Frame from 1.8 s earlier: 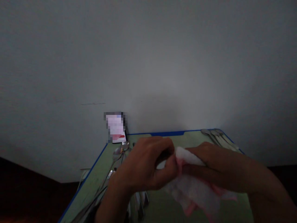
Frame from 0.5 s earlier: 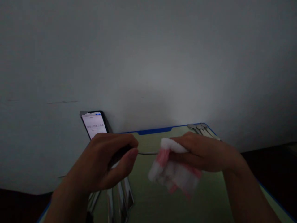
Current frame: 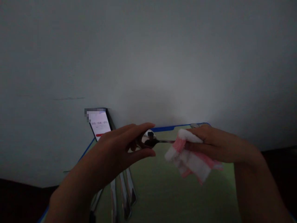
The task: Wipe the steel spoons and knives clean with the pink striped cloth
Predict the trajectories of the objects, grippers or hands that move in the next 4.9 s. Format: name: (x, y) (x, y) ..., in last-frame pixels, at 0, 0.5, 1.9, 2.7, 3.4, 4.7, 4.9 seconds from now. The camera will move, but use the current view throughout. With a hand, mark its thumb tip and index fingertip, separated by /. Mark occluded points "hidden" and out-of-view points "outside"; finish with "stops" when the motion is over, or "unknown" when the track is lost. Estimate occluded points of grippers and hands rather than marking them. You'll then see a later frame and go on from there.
pink and white striped cloth: (190, 157) (173, 155) (171, 159) (172, 156) (167, 162) (171, 156) (173, 154)
steel spoon: (165, 141) (155, 148) (147, 143) (146, 144) (148, 147) (153, 142) (155, 140)
left hand: (151, 153)/(154, 127) (159, 153)/(168, 135) (136, 141)/(130, 148) (136, 137)/(126, 153) (149, 141)/(137, 155) (144, 145)/(146, 137) (141, 147)/(146, 130)
right hand: (185, 147)/(182, 152) (163, 146)/(164, 152) (163, 149)/(162, 153) (164, 146)/(166, 153) (158, 151)/(163, 158) (165, 146)/(163, 150) (168, 144)/(167, 148)

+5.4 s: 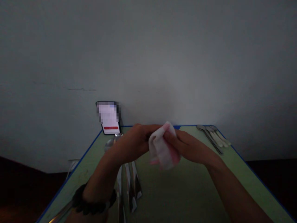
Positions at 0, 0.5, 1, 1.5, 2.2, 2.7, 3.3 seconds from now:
pink and white striped cloth: (164, 147) (177, 155) (195, 156) (178, 164) (185, 153) (177, 162) (171, 156)
steel spoon: (163, 137) (161, 137) (166, 137) (159, 142) (156, 136) (157, 140) (156, 142)
left hand: (160, 143)/(166, 140) (149, 143)/(155, 128) (149, 144)/(153, 127) (173, 141)/(161, 152) (144, 129)/(132, 143) (168, 139)/(155, 153) (159, 134)/(150, 151)
right hand: (167, 133)/(159, 139) (170, 146)/(167, 149) (182, 140)/(185, 151) (169, 149)/(169, 155) (177, 140)/(178, 150) (167, 149)/(169, 155) (166, 146)/(169, 148)

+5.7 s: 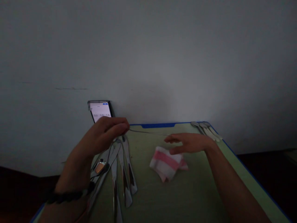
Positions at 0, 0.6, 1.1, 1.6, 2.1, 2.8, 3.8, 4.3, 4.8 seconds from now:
steel spoon: (149, 133) (207, 136) (203, 131) (204, 130) (204, 130) (203, 130) (205, 136) stops
left hand: (124, 126)/(119, 137) (182, 153)/(178, 135) unknown
right hand: (174, 153)/(167, 143) (213, 138)/(208, 134) (210, 134)/(206, 130) (209, 134)/(207, 130) (207, 135)/(206, 133) (207, 136)/(206, 133) (192, 144)/(189, 138) (159, 152)/(159, 146) (159, 152)/(159, 147)

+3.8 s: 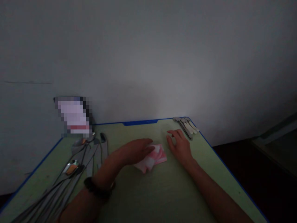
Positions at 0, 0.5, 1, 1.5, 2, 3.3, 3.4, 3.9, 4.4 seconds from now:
pink and white striped cloth: (152, 158) (152, 158) (152, 158) (152, 158) (152, 158) (152, 158) (152, 158) (137, 147) (154, 132)
short round steel spoon: (65, 173) (65, 173) (59, 181) (44, 164) (107, 164) (59, 181) stops
long steel spoon: (71, 159) (71, 159) (71, 159) (71, 159) (71, 159) (54, 182) (61, 193) (105, 159) (130, 161)
left hand: (150, 148)/(151, 143) (90, 153)/(88, 151) (68, 180)/(71, 175) (66, 142)/(70, 144) (127, 149)/(126, 141) (86, 149)/(86, 153) (99, 149)/(97, 149) (106, 164)/(103, 165) (137, 149)/(141, 151)
right hand: (170, 138)/(169, 133) (139, 148)/(140, 144) (140, 148)/(141, 144) (140, 148)/(141, 144) (146, 142)/(145, 140) (147, 142)/(146, 139) (147, 142)/(146, 139) (143, 143)/(145, 139) (157, 137)/(156, 138)

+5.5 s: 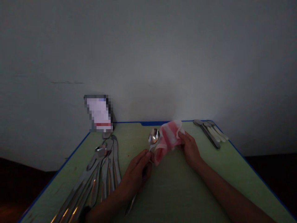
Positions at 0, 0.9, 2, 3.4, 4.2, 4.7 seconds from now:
pink and white striped cloth: (168, 140) (175, 154) (175, 141) (185, 138) (174, 145) (170, 142)
long steel spoon: (145, 164) (152, 167) (163, 161) (171, 163) (172, 163) (169, 161)
left hand: (151, 153)/(152, 163) (161, 162)/(164, 168) (165, 175)/(168, 178) (167, 191)/(171, 188) (169, 208)/(172, 191) (161, 184)/(173, 183)
right hand: (180, 133)/(176, 136) (169, 149)/(167, 140) (173, 139)/(172, 132) (189, 130)/(181, 130) (174, 136)/(169, 136) (177, 134)/(171, 132)

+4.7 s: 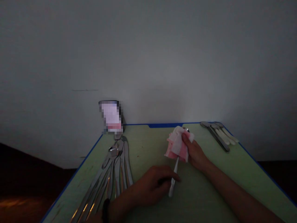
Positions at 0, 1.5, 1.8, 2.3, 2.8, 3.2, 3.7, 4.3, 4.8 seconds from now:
pink and white striped cloth: (179, 144) (183, 137) (182, 138) (181, 139) (182, 139) stops
long steel spoon: (177, 162) (181, 157) (180, 158) (179, 159) (180, 159) stops
left hand: (169, 184)/(181, 184) (174, 187)/(172, 185) (174, 188)/(176, 184) (170, 191)/(179, 181) (177, 188)/(179, 179) (178, 182)/(174, 190) (176, 186)/(178, 189) stops
right hand: (184, 136)/(178, 134) (190, 131)/(184, 130) (187, 132)/(181, 131) (185, 134)/(181, 132) (185, 134)/(180, 133) (188, 132)/(183, 131) stops

